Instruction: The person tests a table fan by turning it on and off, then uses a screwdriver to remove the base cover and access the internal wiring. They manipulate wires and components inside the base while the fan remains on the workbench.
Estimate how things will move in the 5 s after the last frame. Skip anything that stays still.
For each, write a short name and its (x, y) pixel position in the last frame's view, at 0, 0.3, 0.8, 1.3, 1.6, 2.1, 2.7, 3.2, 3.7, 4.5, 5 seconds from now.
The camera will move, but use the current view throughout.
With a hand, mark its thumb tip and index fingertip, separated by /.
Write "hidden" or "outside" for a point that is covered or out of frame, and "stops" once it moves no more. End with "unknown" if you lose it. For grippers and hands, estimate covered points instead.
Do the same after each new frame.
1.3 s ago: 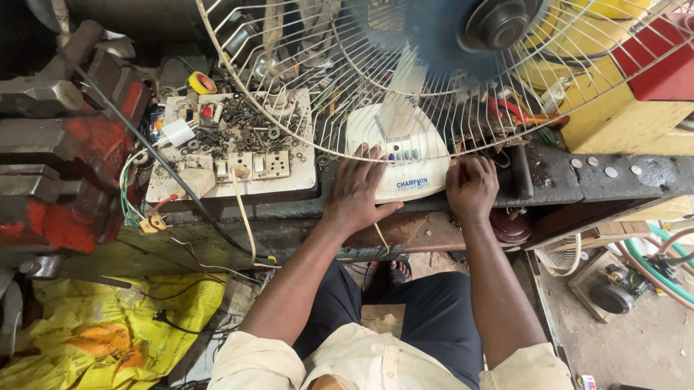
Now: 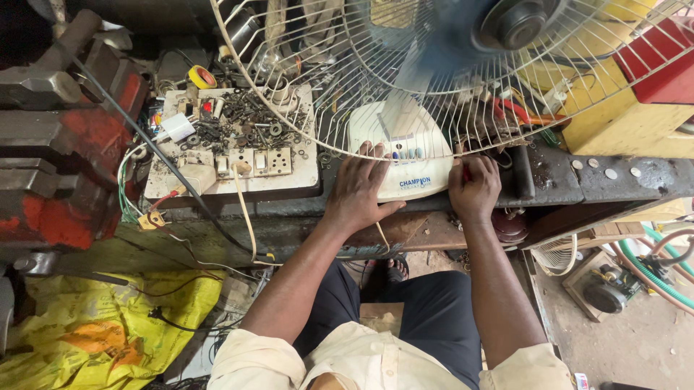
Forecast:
left hand: (402, 208)/(385, 155) (403, 207)/(385, 154) (401, 214)/(388, 160) (317, 64)/(323, 40) outside outside outside outside unknown
right hand: (459, 162)/(463, 165) (459, 163)/(463, 165) (459, 163)/(463, 165) (463, 163)/(468, 166) (464, 167)/(468, 173) (471, 167)/(472, 163) (477, 168)/(482, 175) (476, 168)/(479, 178) (478, 169)/(481, 173) (482, 174)/(483, 177) (477, 173)/(479, 179)

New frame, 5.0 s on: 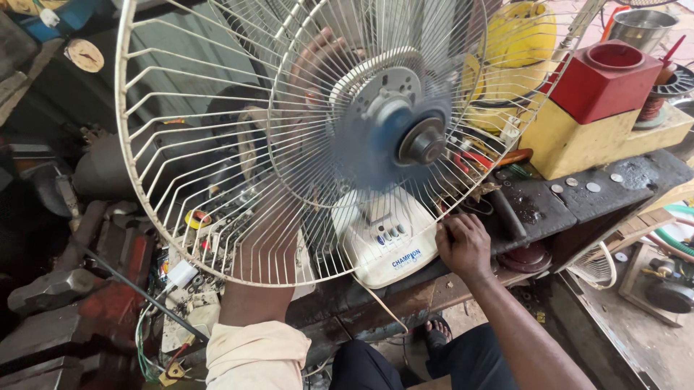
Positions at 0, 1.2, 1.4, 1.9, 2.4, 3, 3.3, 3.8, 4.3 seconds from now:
right hand: (441, 224)/(445, 228) (441, 222)/(446, 224) (441, 219)/(445, 222) (436, 215)/(441, 220) (434, 216)/(440, 222) (433, 217)/(438, 223) (433, 219)/(439, 223) (433, 218)/(438, 223) (430, 222)/(432, 222)

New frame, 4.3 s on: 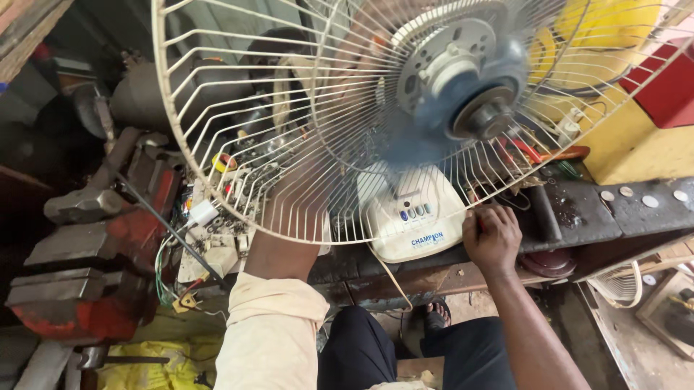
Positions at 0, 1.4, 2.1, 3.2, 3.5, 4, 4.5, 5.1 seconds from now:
right hand: (472, 213)/(474, 214) (454, 210)/(461, 219) (447, 210)/(451, 212) (438, 210)/(443, 212) stops

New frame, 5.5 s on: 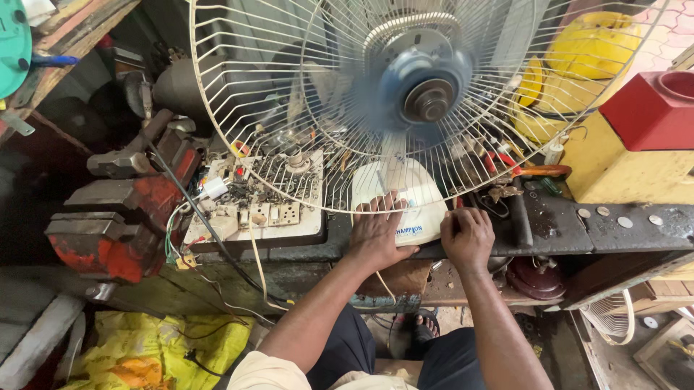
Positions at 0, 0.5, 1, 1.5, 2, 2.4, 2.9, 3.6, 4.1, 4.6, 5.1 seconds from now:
white table fan with blue blades: (403, 125) (403, 125) (403, 125) (403, 125) (403, 125) (403, 125) (403, 125) (403, 125) (403, 123) (422, 120) (384, 93)
left hand: (416, 254)/(401, 200) (416, 253)/(401, 201) (415, 252)/(401, 200) (414, 249)/(399, 199) (413, 249)/(399, 199) (412, 248)/(392, 195) (412, 245)/(388, 192) (410, 248)/(392, 206) (411, 247)/(393, 205) (418, 130)/(396, 108) (397, 152)/(394, 137)
right hand: (450, 213)/(452, 216) (449, 212)/(451, 216) (449, 211)/(452, 215) (448, 211)/(451, 216) (448, 211)/(451, 214) (446, 212)/(449, 214) (447, 216)/(451, 218) (438, 182)/(465, 163) (438, 125)/(464, 103) (469, 130)/(495, 99) (431, 41)/(449, 5)

